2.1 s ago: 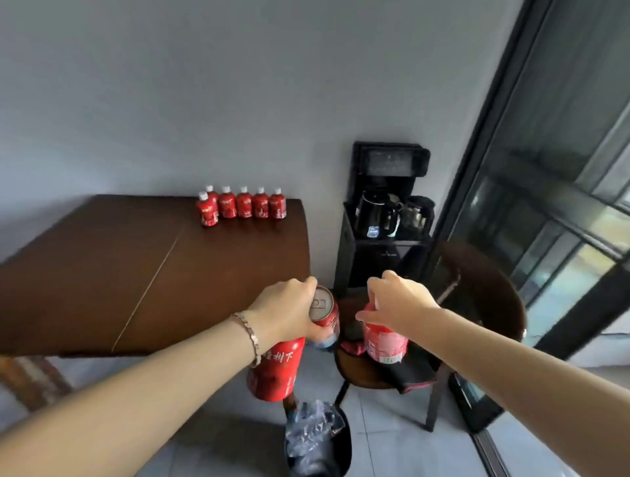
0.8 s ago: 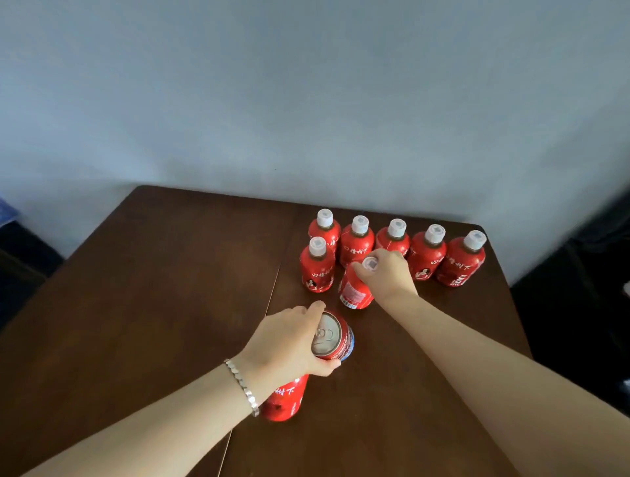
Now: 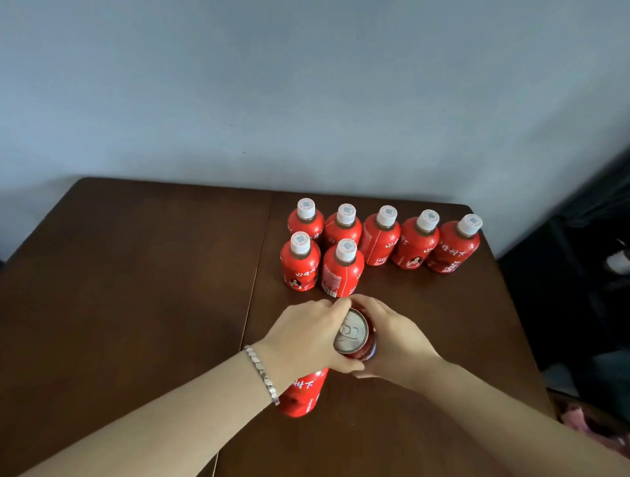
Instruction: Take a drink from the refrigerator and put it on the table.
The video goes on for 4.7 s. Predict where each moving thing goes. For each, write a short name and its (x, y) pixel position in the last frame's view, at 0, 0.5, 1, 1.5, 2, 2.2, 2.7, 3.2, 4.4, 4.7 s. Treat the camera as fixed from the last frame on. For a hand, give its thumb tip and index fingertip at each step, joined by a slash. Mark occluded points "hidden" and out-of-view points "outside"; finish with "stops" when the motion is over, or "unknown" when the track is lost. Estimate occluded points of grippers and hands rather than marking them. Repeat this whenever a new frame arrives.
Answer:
red and blue drink can: (354, 332) (387, 270) (383, 265) (383, 265) (383, 265) (383, 265) (383, 265) (383, 265) hidden hidden
red juice bottle with white cap: (303, 388) (331, 356) (382, 319) (435, 287) (424, 268) (422, 271) (422, 271) (422, 271) hidden hidden
left hand: (366, 357)/(354, 296) (357, 311)/(335, 318) (391, 288)/(379, 289) (358, 241)/(347, 268) (355, 238)/(355, 261) (337, 247)/(325, 280) (310, 229)/(286, 242) (356, 322)/(337, 339) unknown
right hand: (345, 369)/(341, 292) (367, 279)/(397, 254) (352, 348)/(360, 281) (406, 293)/(442, 270) (396, 287)/(440, 268) (383, 296)/(382, 287) (367, 286)/(367, 268) (385, 327)/(372, 330) unknown

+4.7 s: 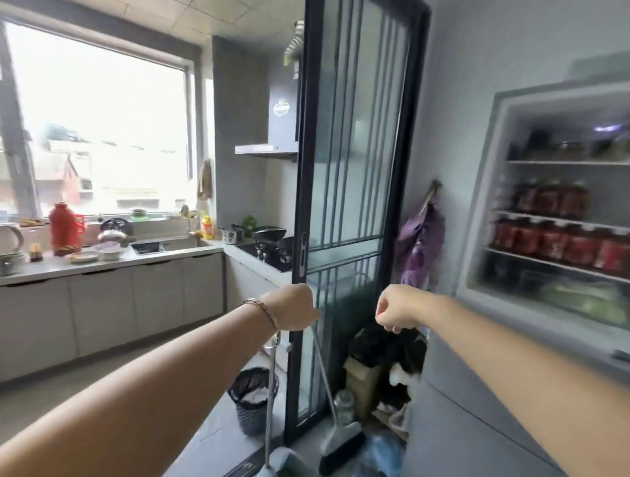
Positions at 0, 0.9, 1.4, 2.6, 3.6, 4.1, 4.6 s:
red juice bottle with white cap: (526, 196) (526, 196) (526, 196) (545, 200) (565, 184) (511, 228) (367, 295)
red juice bottle with white cap: (548, 198) (548, 198) (548, 198) (569, 192) (576, 188) (541, 231) (401, 285)
red juice bottle with white cap: (574, 200) (574, 200) (574, 200) (597, 200) (611, 207) (576, 245) (441, 283)
left hand: (319, 306)/(308, 313) (524, 221)/(518, 225) (554, 195)/(550, 197) (557, 184)/(554, 177) (562, 187)/(567, 177) (524, 227)/(518, 213) (387, 269)/(371, 268)
right hand: (386, 317)/(385, 330) (565, 235)/(559, 241) (582, 206)/(579, 206) (568, 184)/(583, 183) (569, 193)/(573, 174) (524, 223)/(530, 211) (398, 263)/(396, 258)

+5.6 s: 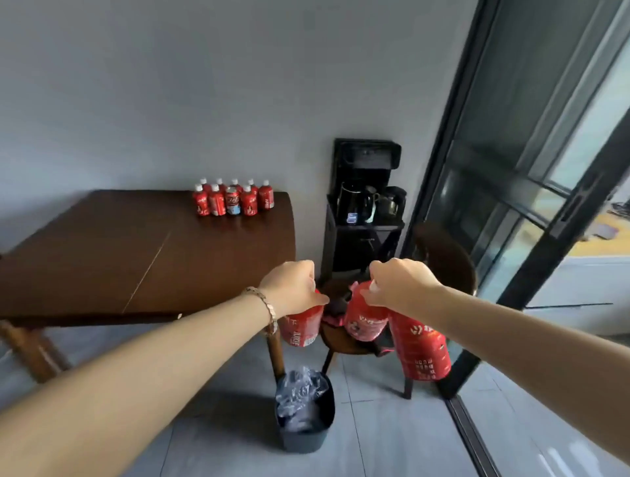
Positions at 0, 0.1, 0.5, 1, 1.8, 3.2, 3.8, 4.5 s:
red juice bottle with white cap: (301, 321) (274, 298) (197, 233) (194, 189) (204, 184) (184, 193) (186, 197) (160, 177)
red juice bottle with white cap: (364, 315) (334, 294) (249, 235) (232, 198) (250, 195) (239, 188) stops
red juice bottle with white cap: (419, 344) (379, 316) (273, 247) (248, 202) (251, 195) (200, 197) (202, 200) (175, 178)
left hand: (332, 294)/(311, 285) (303, 278)/(285, 270) (227, 229)/(217, 223) (212, 192)/(204, 191) (216, 199)/(209, 195) (194, 209)/(187, 205) (193, 211)/(180, 210) (215, 191)/(215, 195)
right hand: (364, 279)/(376, 273) (333, 265)/(345, 258) (249, 218)/(264, 216) (231, 189)/(241, 188) (251, 188)/(260, 189) (202, 211)/(214, 203) (200, 216)/(215, 214) (221, 200)/(224, 206)

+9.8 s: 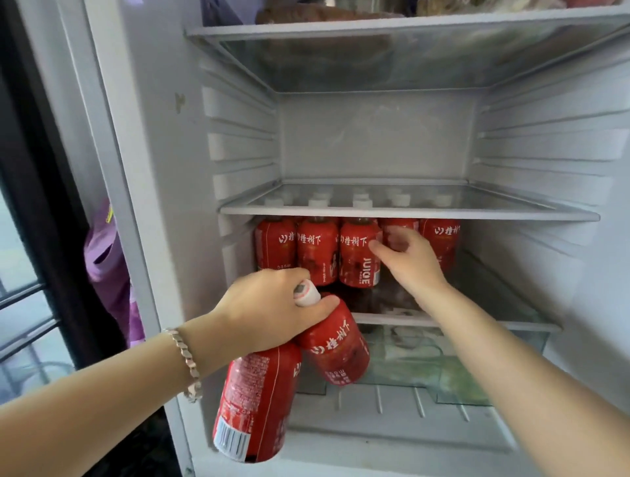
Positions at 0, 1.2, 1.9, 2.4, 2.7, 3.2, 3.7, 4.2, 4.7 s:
red juice bottle with white cap: (257, 395) (248, 415) outside hidden hidden hidden hidden hidden hidden
red juice bottle with white cap: (332, 336) (336, 366) outside hidden hidden hidden hidden hidden hidden
red juice bottle with white cap: (360, 250) (405, 291) outside hidden hidden hidden hidden hidden hidden
left hand: (342, 295)/(308, 302) (359, 326)/(319, 321) outside unknown
right hand: (363, 238)/(380, 223) (385, 244)/(406, 250) (195, 460)/(210, 415) unknown

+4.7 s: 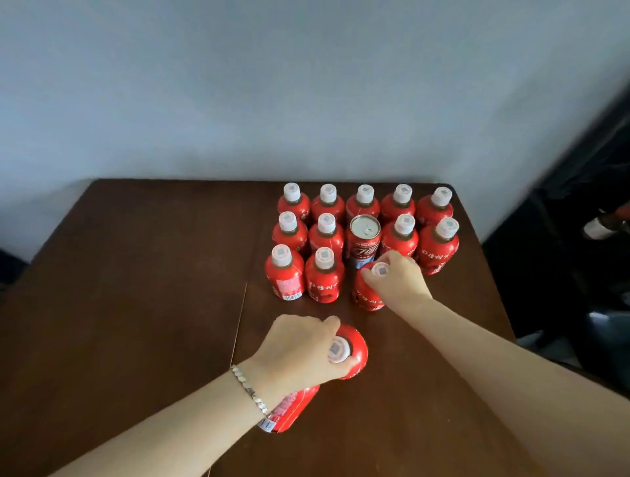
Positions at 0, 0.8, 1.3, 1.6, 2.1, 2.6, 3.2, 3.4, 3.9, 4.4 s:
red juice bottle with white cap: (288, 404) (322, 367) (416, 285) (410, 275) (392, 276) (392, 276) (392, 276) (392, 276) hidden hidden
red juice bottle with white cap: (345, 351) (371, 319) (451, 282) (442, 277) (433, 276) (433, 276) (433, 276) (433, 276) hidden hidden
red juice bottle with white cap: (372, 285) (355, 274) (355, 274) (355, 274) (355, 274) (355, 274) (355, 274) hidden hidden hidden
left hand: (364, 349)/(339, 322) (384, 324)/(357, 313) (432, 296)/(424, 261) (393, 302)/(402, 273) (360, 257)/(336, 217) (314, 270)/(283, 271) (542, 402)/(513, 387) outside unknown
right hand: (364, 268)/(377, 265) (385, 328)/(375, 282) (427, 294)/(453, 262) (417, 296)/(458, 262) (416, 309)/(430, 287) (411, 311)/(407, 303) (601, 472)/(576, 452) outside unknown

